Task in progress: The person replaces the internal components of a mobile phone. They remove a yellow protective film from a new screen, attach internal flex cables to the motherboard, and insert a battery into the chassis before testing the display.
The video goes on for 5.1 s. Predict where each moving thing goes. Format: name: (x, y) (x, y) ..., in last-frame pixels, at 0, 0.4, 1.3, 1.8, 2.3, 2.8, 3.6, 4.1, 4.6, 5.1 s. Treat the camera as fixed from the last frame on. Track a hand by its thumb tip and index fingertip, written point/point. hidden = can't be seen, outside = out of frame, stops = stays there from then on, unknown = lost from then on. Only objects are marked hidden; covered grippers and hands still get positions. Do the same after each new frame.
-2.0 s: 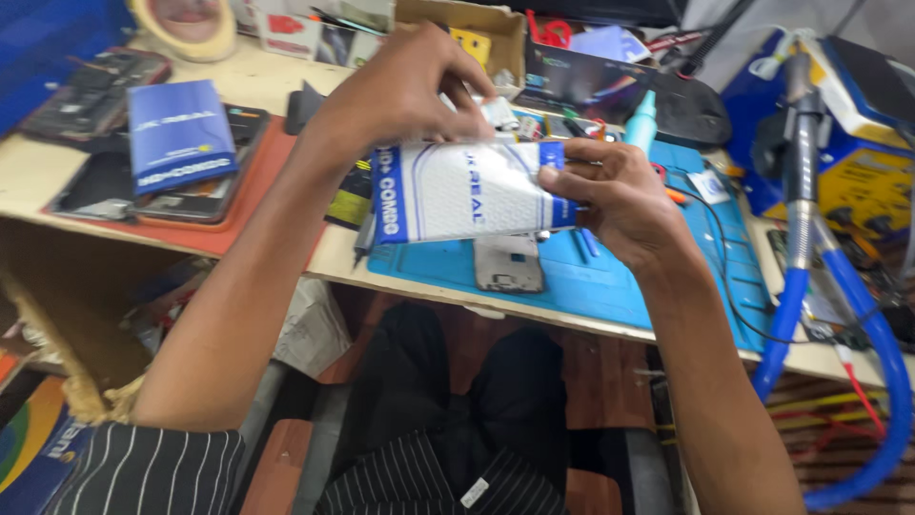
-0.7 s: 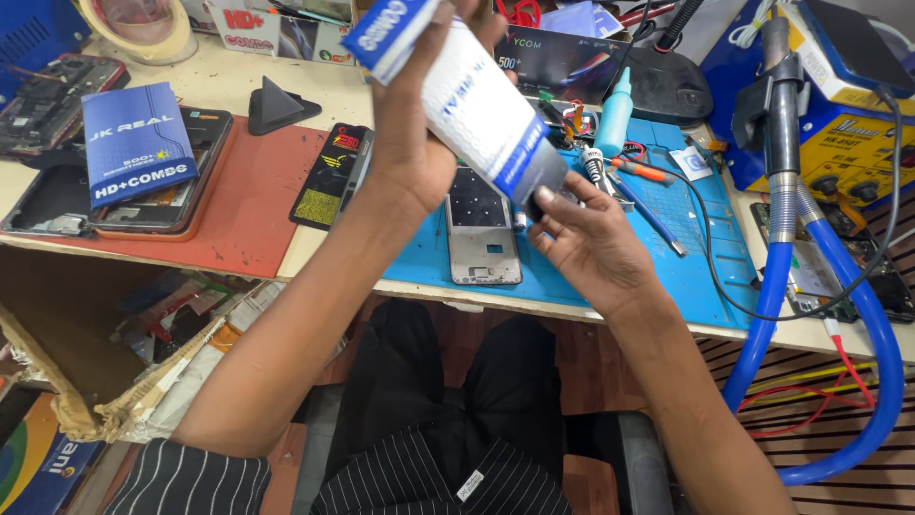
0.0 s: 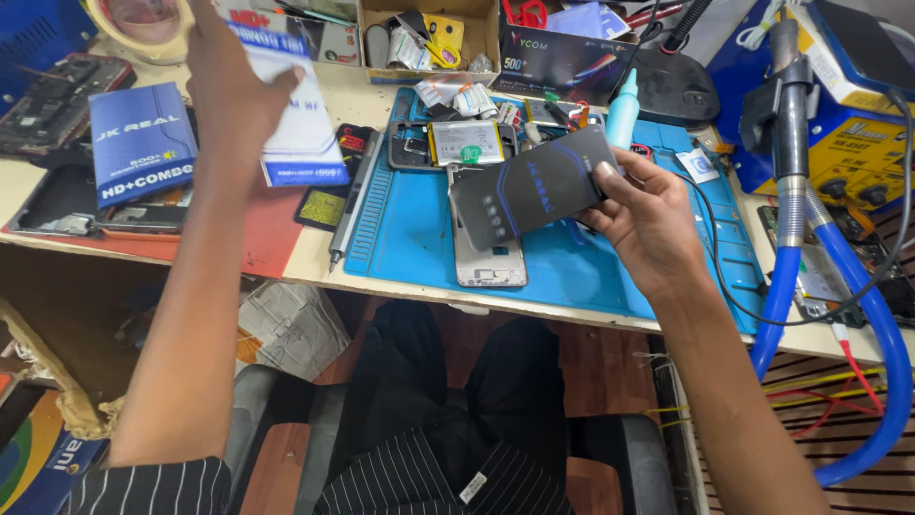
white and blue screen packaging sleeve: (293, 107) (269, 119) stops
black phone screen with gold back: (535, 187) (510, 181) (506, 171) (500, 167) (506, 171) (503, 175) (505, 175) (494, 159) (490, 154) (500, 162)
left hand: (303, 64)/(241, 3) (504, 94)/(525, 133) (498, 91)/(542, 127) (437, 62)/(539, 122) (450, 66)/(546, 128) (452, 72)/(544, 132) (471, 73)/(550, 125) (518, 99)/(538, 143) (491, 77)/(534, 128) (473, 61)/(548, 116)
right hand: (604, 168)/(592, 149) (550, 120)/(548, 95) (549, 109)/(547, 92) (583, 83)/(545, 94) (582, 86)/(548, 99) (579, 91)/(542, 106) (576, 90)/(540, 104) (575, 85)/(539, 107) (537, 114)/(539, 94) (541, 117)/(549, 87)

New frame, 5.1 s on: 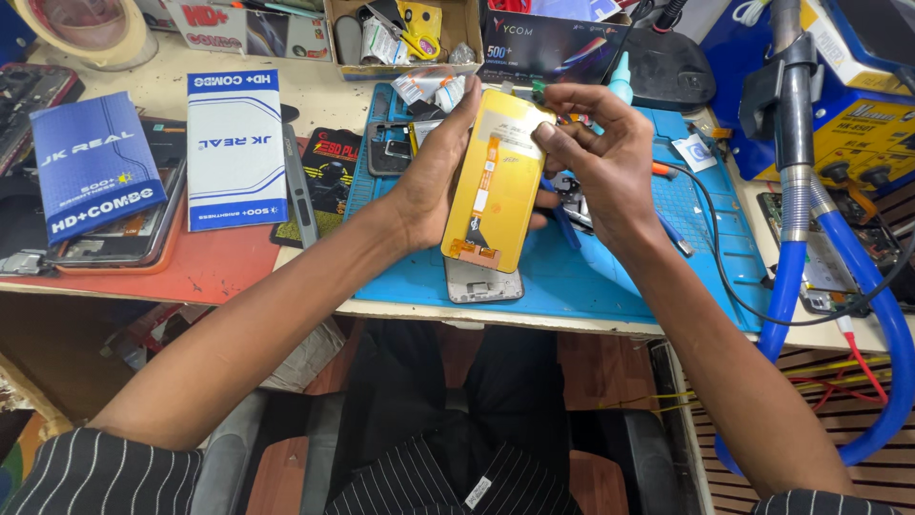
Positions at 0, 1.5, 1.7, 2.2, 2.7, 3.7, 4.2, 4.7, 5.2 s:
black phone screen with gold back: (497, 180) (476, 168) (479, 168) (478, 170) (481, 161) (486, 161) stops
left hand: (465, 77)/(547, 128) (501, 166)/(507, 145) (504, 168)/(507, 143) (461, 89)/(512, 127) (392, 73)/(514, 121) (515, 135)/(521, 139) (511, 182)/(517, 146) (515, 171)/(518, 143) (506, 165)/(519, 143)
right hand: (540, 129)/(547, 95) (510, 195)/(501, 179) (512, 196)/(503, 180) (516, 200)/(511, 193) (521, 196)/(517, 184) (519, 189)/(531, 163) (522, 177)/(534, 157) (530, 164)/(529, 153) (523, 160)/(527, 154)

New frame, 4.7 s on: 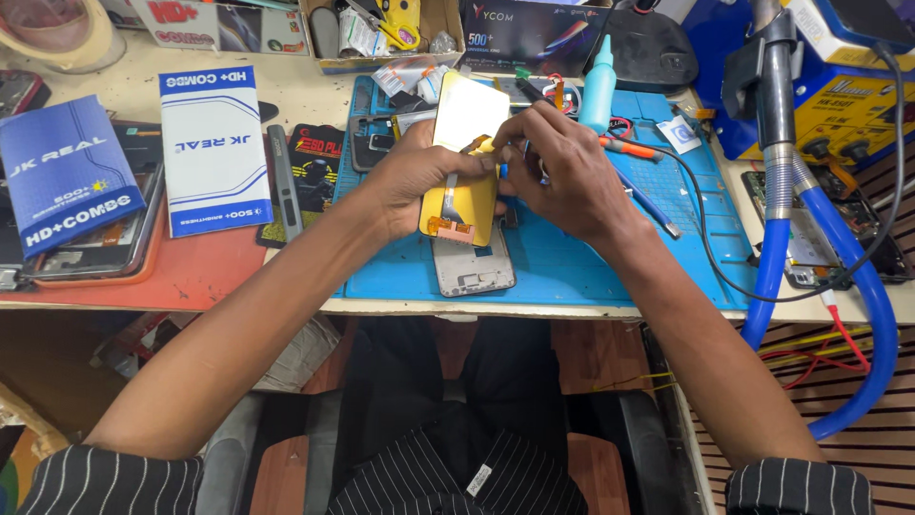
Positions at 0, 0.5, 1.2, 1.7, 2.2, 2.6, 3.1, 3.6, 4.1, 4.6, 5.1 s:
black phone screen with gold back: (465, 157) (466, 159) (471, 183) (464, 148) (437, 121) (452, 94) (447, 89) (453, 91) (448, 93) stops
clear protective film: (489, 146) (493, 145) (571, 58) hidden hidden hidden hidden hidden hidden hidden hidden
left hand: (493, 162)/(496, 133) (484, 157)/(497, 133) (450, 76)/(529, 141) (441, 94)/(498, 113) (399, 69)/(453, 70) (456, 141)/(450, 67) (455, 136)/(437, 58) (466, 139)/(449, 62) (461, 142)/(439, 68) (459, 139)/(431, 60) (452, 137)/(429, 57)
right hand: (508, 155)/(506, 143) (501, 151)/(504, 144) (612, 72)/(599, 60) (530, 145)/(510, 126) (485, 213)/(487, 210) (501, 226)/(494, 202) (495, 190)/(502, 168) (496, 192)/(495, 173) (492, 192)/(493, 173) (491, 191)/(492, 180) (534, 177)/(533, 163)

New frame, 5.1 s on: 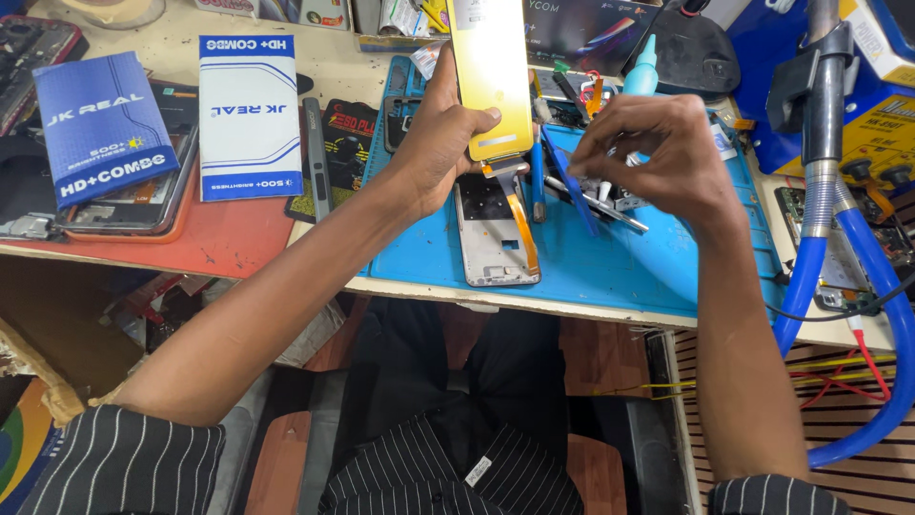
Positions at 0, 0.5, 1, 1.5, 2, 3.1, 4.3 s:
black phone screen with gold back: (492, 72) (500, 94) (516, 102) (521, 108) (520, 108) (532, 103) (532, 95)
left hand: (496, 120)/(480, 34) (508, 127)/(510, 76) (514, 130)/(525, 93) (518, 141)/(528, 104) (517, 139)/(531, 106) (513, 156)/(539, 99) (527, 147)/(538, 76)
right hand: (579, 170)/(580, 155) (534, 187)/(524, 153) (527, 170)/(526, 150) (540, 171)/(531, 157) (535, 169)/(526, 156) (519, 168)/(597, 54) (544, 159)/(576, 60)

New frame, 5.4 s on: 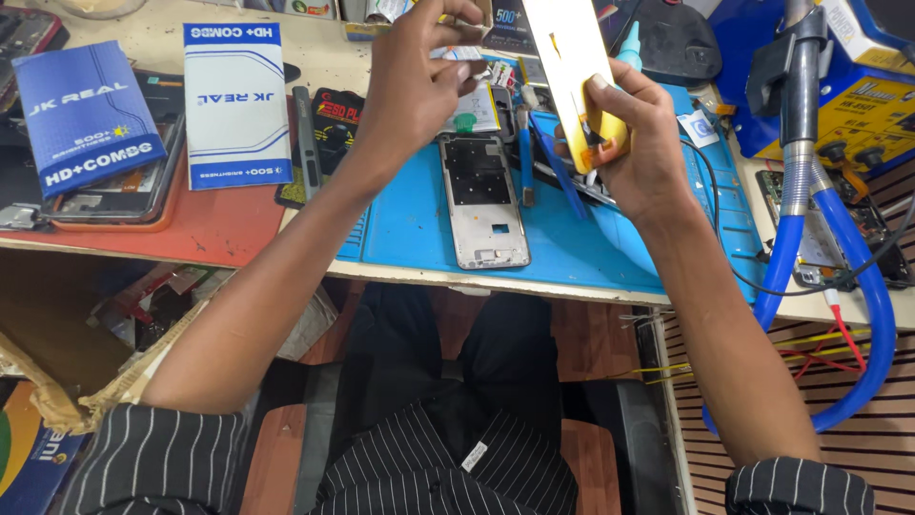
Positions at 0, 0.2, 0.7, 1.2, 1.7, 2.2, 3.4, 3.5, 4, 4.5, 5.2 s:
black phone screen with gold back: (576, 74) (571, 82) (579, 87) (592, 77) (579, 73) (558, 95) (534, 124) (532, 123) (532, 116) (516, 117) (514, 124)
silver and black phone chassis: (483, 200) (483, 200) (489, 202) (494, 175) (482, 140) (498, 129) (492, 115) (502, 118) (526, 128) stops
left hand: (478, 49)/(482, 8) (487, 94)/(457, 71) (487, 193)/(462, 56) (488, 142)/(482, 77) (447, 91)/(454, 57) (412, 31)/(456, 25) (409, 35)/(439, 26) (421, 40)/(447, 26) (476, 73)/(483, 52) stops
right hand: (595, 87)/(577, 68) (593, 88)/(574, 68) (615, 65)/(557, 71) (648, 51)/(567, 50) (624, 69)/(568, 45) (587, 126)/(568, 87) (570, 167)/(550, 116) (564, 159)/(546, 105) (546, 157)/(560, 82) (521, 170)/(543, 93) (517, 182)/(536, 104)

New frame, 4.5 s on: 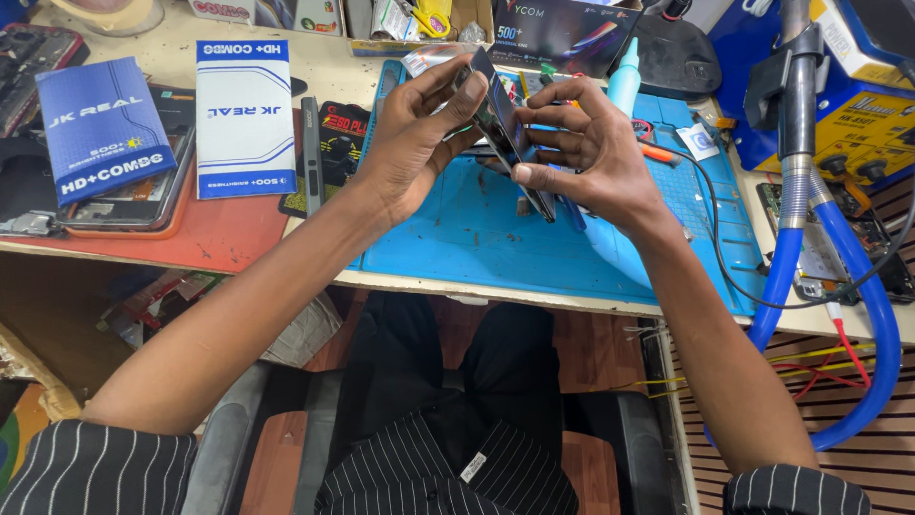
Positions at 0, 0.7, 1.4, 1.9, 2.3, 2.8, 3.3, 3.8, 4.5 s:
black phone screen with gold back: (512, 129) (510, 136) (511, 141) (510, 213) (513, 218) (554, 205) (530, 136) (522, 121) (535, 129)
silver and black phone chassis: (506, 143) (506, 142) (507, 145) (510, 213) (513, 218) (554, 202) (530, 136) (522, 121) (535, 119)
left hand: (474, 88)/(480, 63) (472, 89)/(477, 62) (479, 86)/(488, 58) (504, 162)/(504, 131) (516, 165)/(512, 150) (536, 197)/(551, 160) (509, 113)/(499, 93) (495, 107)/(486, 76) (491, 132)/(489, 111)
right hand: (516, 180)/(538, 105) (513, 192)/(531, 116) (500, 197)/(517, 126) (539, 140)/(532, 132) (556, 150)/(562, 145) (633, 221)/(592, 165) (543, 138)/(558, 107) (534, 134)/(547, 117) (539, 150)/(572, 98)

